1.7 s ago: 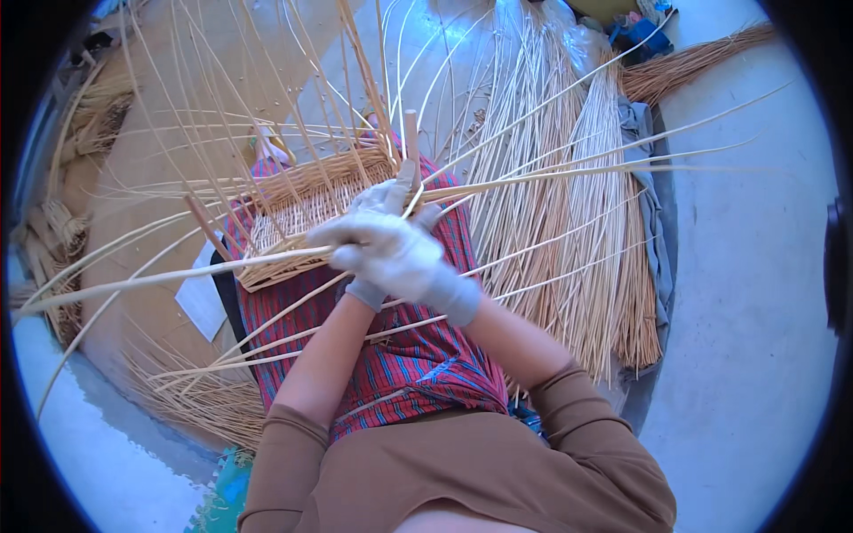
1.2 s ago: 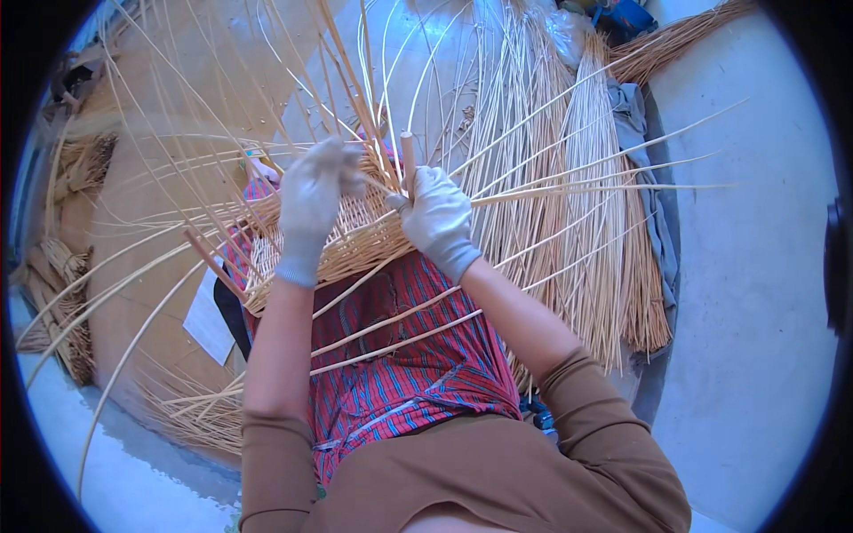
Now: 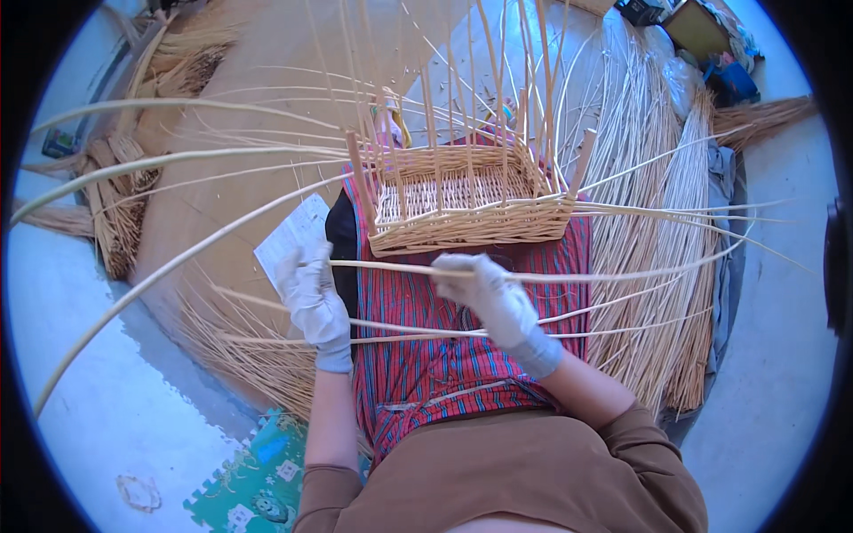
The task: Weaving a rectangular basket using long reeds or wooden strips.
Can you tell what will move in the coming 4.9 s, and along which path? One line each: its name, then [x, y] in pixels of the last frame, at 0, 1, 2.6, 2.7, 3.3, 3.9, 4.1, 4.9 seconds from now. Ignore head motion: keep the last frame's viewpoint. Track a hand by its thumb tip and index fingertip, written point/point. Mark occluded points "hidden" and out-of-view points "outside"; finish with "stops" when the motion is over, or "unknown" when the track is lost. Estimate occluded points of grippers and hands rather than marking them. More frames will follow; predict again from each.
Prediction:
long pale reed: [546, 278] [476, 401] [544, 202] [547, 200] [561, 194] [549, 190] [585, 182] [551, 176]
left hand: [322, 267]/[316, 244] [356, 218]/[369, 203] [397, 225]/[383, 226] [398, 223]/[383, 226] [434, 206]/[427, 207] [445, 210]/[440, 220] [452, 191]/[430, 194] [494, 190]/[485, 207]
right hand: [487, 256]/[442, 263] [382, 359]/[374, 337] [510, 205]/[495, 202] [510, 205]/[495, 204] [538, 200]/[542, 197] [541, 173]/[528, 155] [563, 204]/[538, 200] [554, 140]/[560, 110]

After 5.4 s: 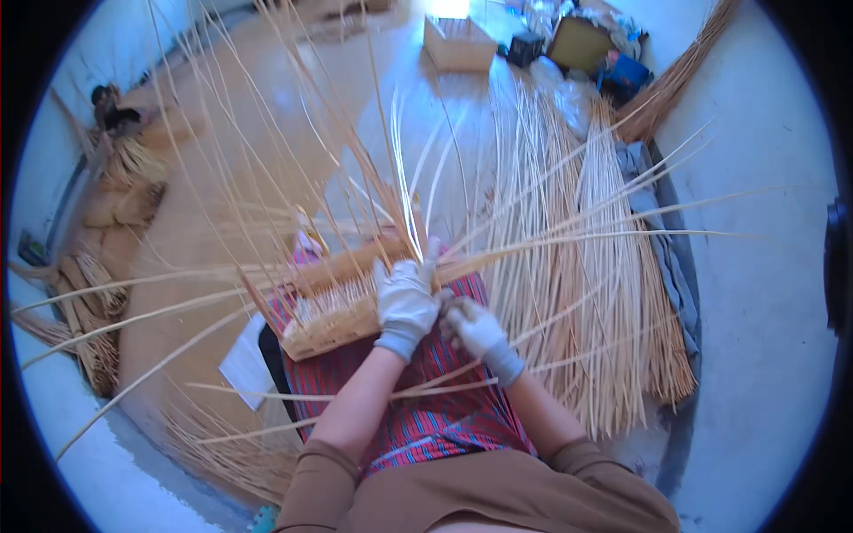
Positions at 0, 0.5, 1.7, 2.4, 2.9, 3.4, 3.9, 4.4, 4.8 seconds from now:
rectangular wicker basket: [349, 296] [244, 273] [386, 257] [361, 279] [367, 284] [373, 287] [374, 287] [369, 290] [370, 293]
left hand: [443, 288]/[428, 245] [99, 174]/[81, 77] [292, 253]/[308, 248] [242, 276]/[261, 258] [366, 329]/[347, 287] [363, 322]/[347, 278] [398, 321]/[388, 262] [399, 313]/[384, 272] [369, 332]/[353, 293]
right hand: [453, 309]/[446, 308] [342, 129]/[347, 127] [445, 193]/[464, 206] [417, 222]/[437, 231] [332, 239]/[327, 228] [326, 209]/[338, 213] [352, 207]/[357, 201] [353, 192]/[362, 191] [351, 202]/[352, 186]

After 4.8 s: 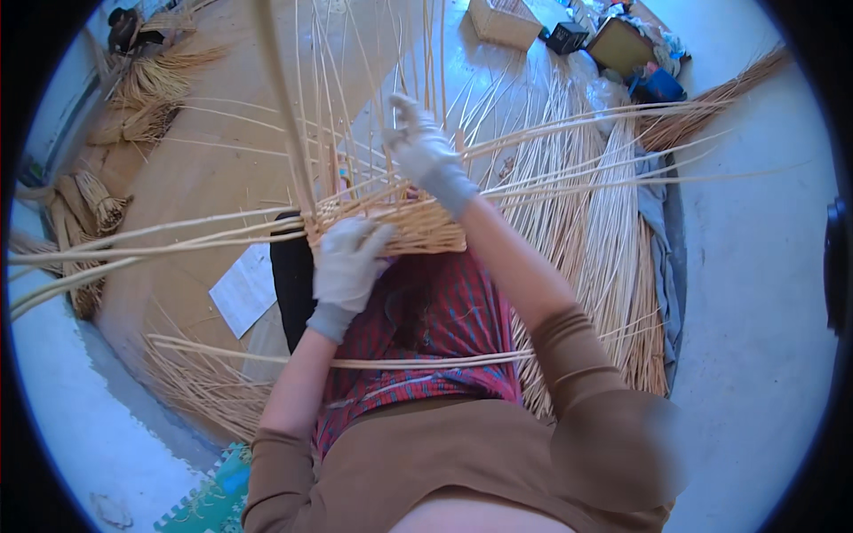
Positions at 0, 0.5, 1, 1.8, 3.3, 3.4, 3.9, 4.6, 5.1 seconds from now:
rectangular wicker basket: [389, 224] [387, 186] [383, 206] [384, 201] [392, 220] [390, 219] [399, 219] [387, 220] [372, 220]
small tape measure: hidden hidden hidden [402, 270] hidden hidden [350, 141] [290, 165] [314, 141]
left hand: [379, 264]/[374, 220] [321, 225]/[314, 185] [331, 239]/[289, 212] [330, 236]/[296, 208] [359, 262]/[360, 221] [358, 262]/[361, 222] [356, 256]/[361, 218] [354, 257]/[298, 226] [323, 247]/[302, 222]
right hand: [390, 131]/[393, 117] [391, 261]/[388, 259] [367, 284]/[368, 279] [387, 273]/[393, 267] [356, 155]/[359, 152] [355, 156]/[355, 152] [346, 129]/[346, 143] [291, 125]/[282, 146] [304, 124]/[303, 140]

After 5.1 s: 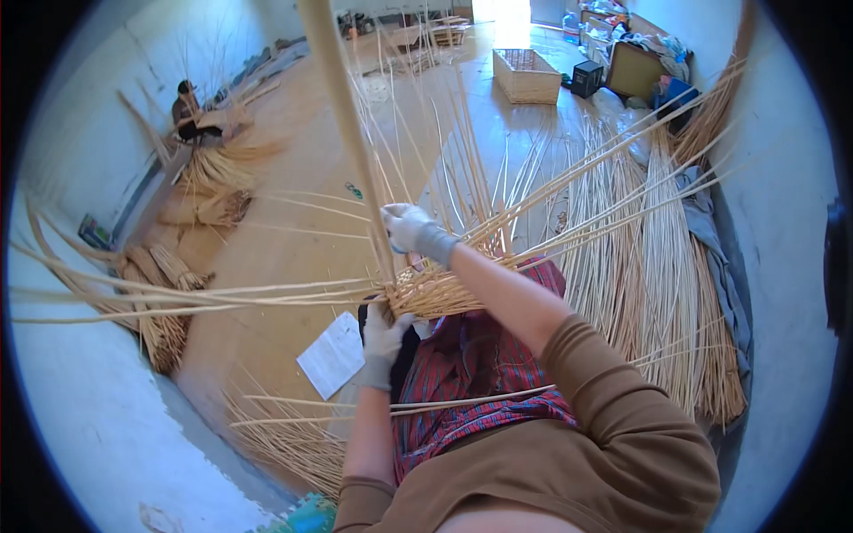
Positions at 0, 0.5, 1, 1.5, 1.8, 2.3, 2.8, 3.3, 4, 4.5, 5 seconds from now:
rectangular wicker basket: [446, 286] [443, 289] [463, 284] [463, 284] [463, 284] [457, 281] [471, 285] [467, 293] stops
small tape measure: [391, 224] [414, 237] [529, 226] [521, 216] [529, 277] [534, 376] stops
left hand: [406, 313]/[386, 293] [364, 251]/[367, 236] [373, 259]/[375, 249] [366, 261]/[368, 252] [396, 341]/[393, 331] [445, 287]/[423, 261] [429, 261]/[421, 262] [410, 258]/[396, 258] [429, 301]/[436, 311] [445, 305]/[440, 314] [436, 297]/[442, 310]
right hand: [379, 210]/[379, 224] [395, 248]/[405, 247] [520, 228]/[522, 222] [516, 226]/[511, 216] [502, 371]/[502, 359] [479, 294]/[488, 296] [398, 220]/[407, 209] [405, 264]/[409, 257] [479, 320]/[472, 314] [471, 265]/[467, 255] [418, 238]/[414, 200]

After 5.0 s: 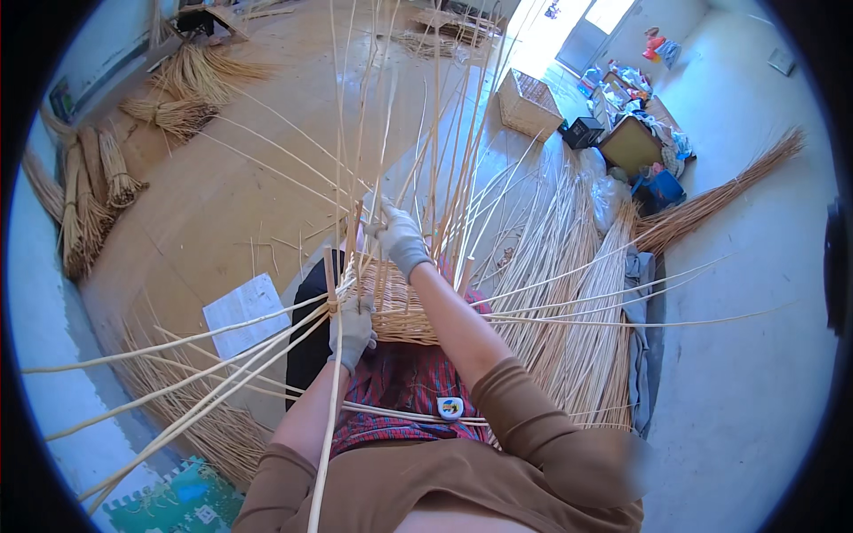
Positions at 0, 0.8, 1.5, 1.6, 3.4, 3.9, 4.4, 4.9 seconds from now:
left hand: [369, 297]/[370, 311] [373, 303]/[374, 311] [416, 308]/[411, 309] [416, 308]/[410, 313] [346, 351]/[347, 346] [310, 332]/[302, 323] [317, 360]/[308, 335] [337, 322]/[326, 309]
right hand: [371, 230]/[382, 189] [458, 302]/[454, 296] [480, 303]/[485, 298] [475, 296]/[480, 290] [453, 280]/[457, 279] [412, 335]/[411, 329] [287, 429]/[276, 414] [236, 351]/[251, 338]

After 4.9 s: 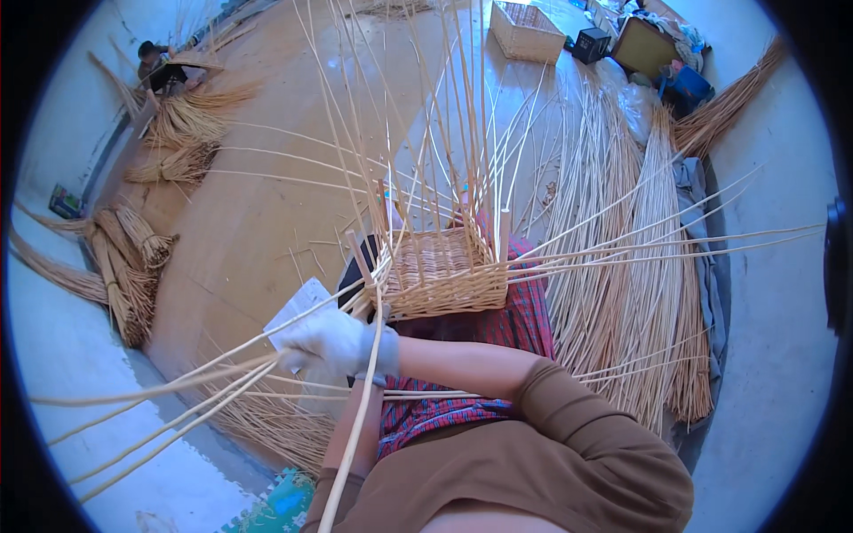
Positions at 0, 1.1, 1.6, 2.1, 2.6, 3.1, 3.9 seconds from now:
left hand: [386, 310]/[373, 299] [330, 287]/[347, 279] [404, 304]/[372, 281] [407, 302]/[374, 279] [398, 287]/[376, 275] [417, 310]/[409, 292] [444, 271]/[428, 276]
right hand: [284, 372]/[297, 355] [458, 252]/[457, 281] [471, 270]/[468, 265] [461, 287]/[457, 279] [373, 219]/[361, 177] [496, 271]/[498, 268] [507, 259]/[497, 267]

